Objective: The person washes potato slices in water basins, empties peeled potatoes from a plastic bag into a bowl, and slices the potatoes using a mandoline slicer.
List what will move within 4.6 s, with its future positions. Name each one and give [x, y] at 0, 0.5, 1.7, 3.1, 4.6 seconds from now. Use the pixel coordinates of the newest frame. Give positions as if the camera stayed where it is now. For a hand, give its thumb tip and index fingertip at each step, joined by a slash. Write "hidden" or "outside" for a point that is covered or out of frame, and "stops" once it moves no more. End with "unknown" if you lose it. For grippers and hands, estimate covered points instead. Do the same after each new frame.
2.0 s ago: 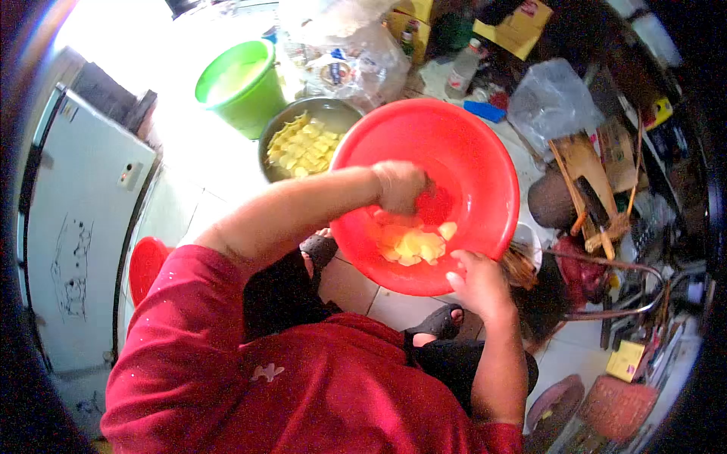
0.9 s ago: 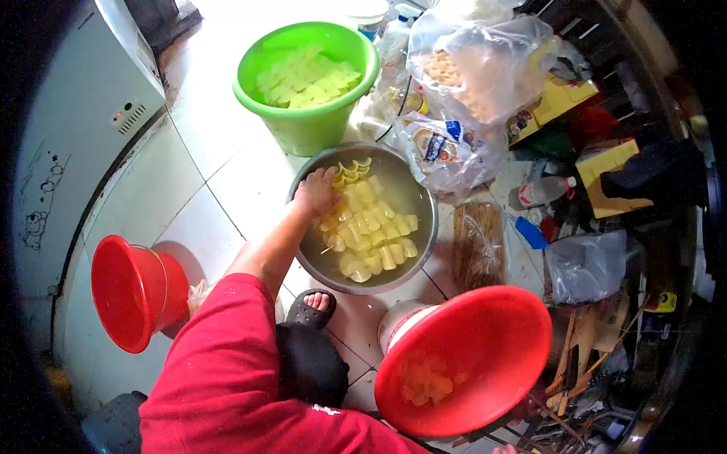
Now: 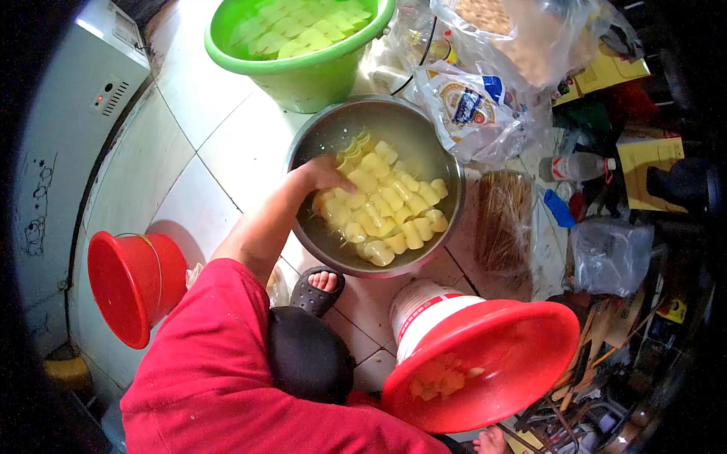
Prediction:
bunch of skewered potato slices: [350, 173] [349, 172] [339, 152] [310, 26] [306, 26]
bunch of skewered potato slices: hidden hidden [373, 207] [373, 207] [370, 187]
left hand: [351, 191]/[349, 163] [353, 191]/[342, 168] [331, 185]/[319, 160] [302, 35]/[309, 8] [358, 206]/[346, 160]
right hand: [481, 434]/[489, 424] [477, 433]/[481, 428] [473, 430]/[477, 427] [478, 426]/[485, 416] [470, 429]/[473, 422]

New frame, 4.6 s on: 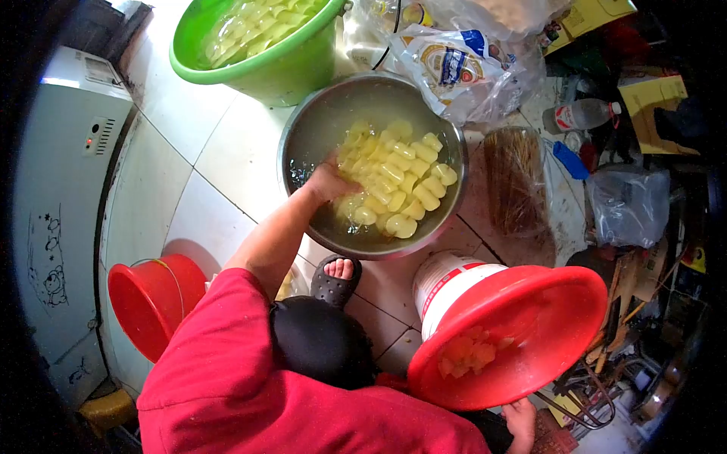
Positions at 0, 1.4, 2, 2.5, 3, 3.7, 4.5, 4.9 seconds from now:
bunch of skewered potato slices: [366, 168] [364, 165] [366, 162] [342, 133] [366, 156] outside [259, 1] [270, 11]
left hand: [360, 189]/[340, 145] [361, 185]/[340, 151] [356, 187]/[336, 145] [329, 179]/[307, 125] [342, 195]/[333, 142] outside [277, 15]/outside [272, 36]/outside

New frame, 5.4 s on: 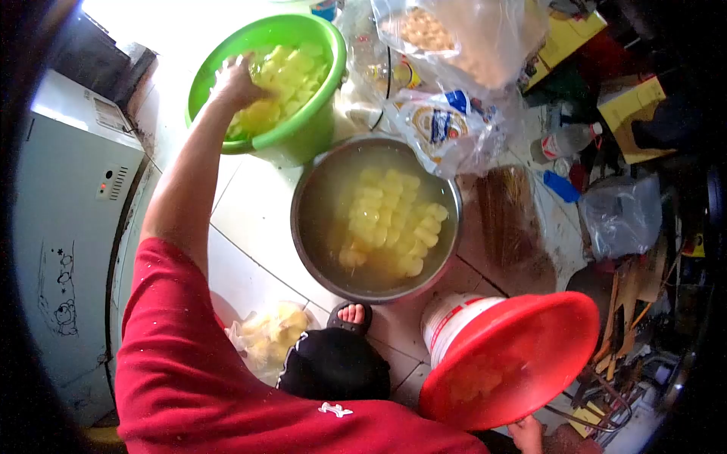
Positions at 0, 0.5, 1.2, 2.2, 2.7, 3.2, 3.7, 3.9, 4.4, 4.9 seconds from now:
bunch of skewered potato slices: [373, 210] [370, 211] [361, 217] [396, 220] [400, 219] [393, 214] [381, 207] [378, 211] [275, 69] [284, 78]
left hand: [269, 94]/[252, 51] [369, 234]/[348, 207] [363, 234]/[360, 227] [408, 211]/[407, 210] [410, 211]/[412, 210] [402, 216]/[400, 199] [362, 226]/[366, 195] [353, 230]/[362, 203] [292, 52]/[270, 19] [301, 98]/[294, 64]

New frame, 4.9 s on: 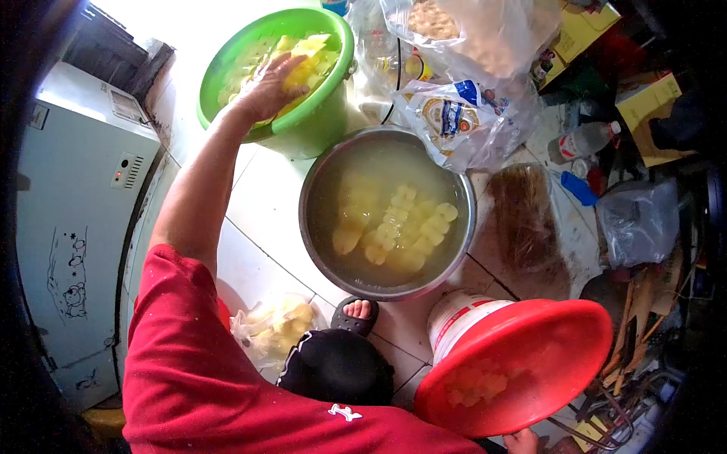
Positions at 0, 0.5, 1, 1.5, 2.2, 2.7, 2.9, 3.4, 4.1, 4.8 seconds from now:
bunch of skewered potato slices: [290, 68] [295, 91] [295, 91] [295, 91] [295, 91] [295, 91] [295, 91] [295, 91] [295, 91] hidden
bunch of skewered potato slices: [357, 216] [357, 216] [355, 213] [366, 228] [400, 229] [400, 221] [401, 219] [387, 200] [351, 199] [292, 127]
left hand: [308, 89]/[303, 56] [289, 67]/[291, 53] [359, 210]/[340, 185] [373, 223]/[369, 211] [408, 220]/[407, 211] [406, 210]/[408, 209] [408, 208]/[411, 204] [394, 205]/[386, 183] [361, 220]/[336, 189] [288, 136]/[291, 106]

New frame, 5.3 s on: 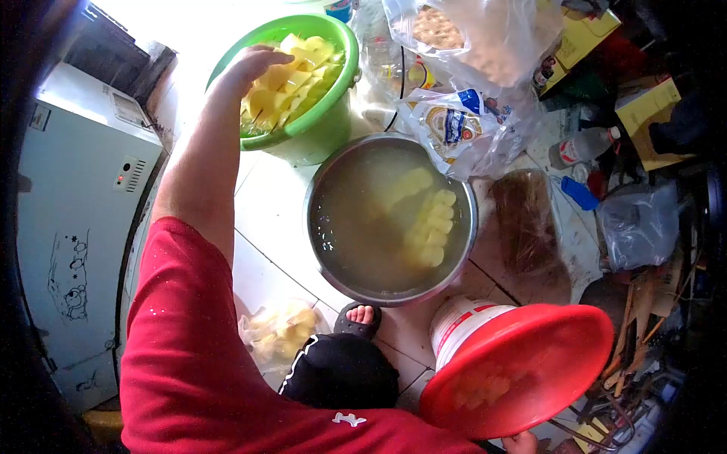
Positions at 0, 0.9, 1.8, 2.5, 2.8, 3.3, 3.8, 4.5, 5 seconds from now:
bunch of skewered potato slices: [429, 225] [429, 225] [428, 220] [398, 202] [399, 208] [400, 228] [405, 231] [244, 157] [264, 75]
left hand: [290, 58]/[275, 52] [302, 88]/[299, 59] [430, 229]/[419, 221] [380, 214]/[380, 195] [381, 219]/[381, 203] [384, 239]/[382, 222] [367, 239]/[370, 216] [307, 140]/[287, 99] [265, 78]/[264, 65]

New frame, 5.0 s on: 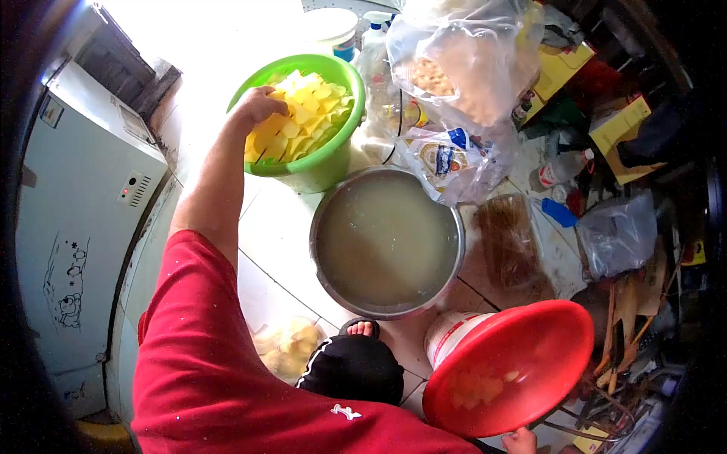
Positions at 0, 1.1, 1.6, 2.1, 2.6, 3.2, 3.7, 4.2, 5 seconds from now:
left hand: [283, 111]/[280, 99] [289, 118]/[286, 105] [252, 122]/[254, 112] [327, 127]/[313, 95] [302, 119]/[312, 105] [337, 129]/[340, 109] [332, 130]/[337, 119] [282, 125]/[276, 123] [285, 109]/[276, 107]

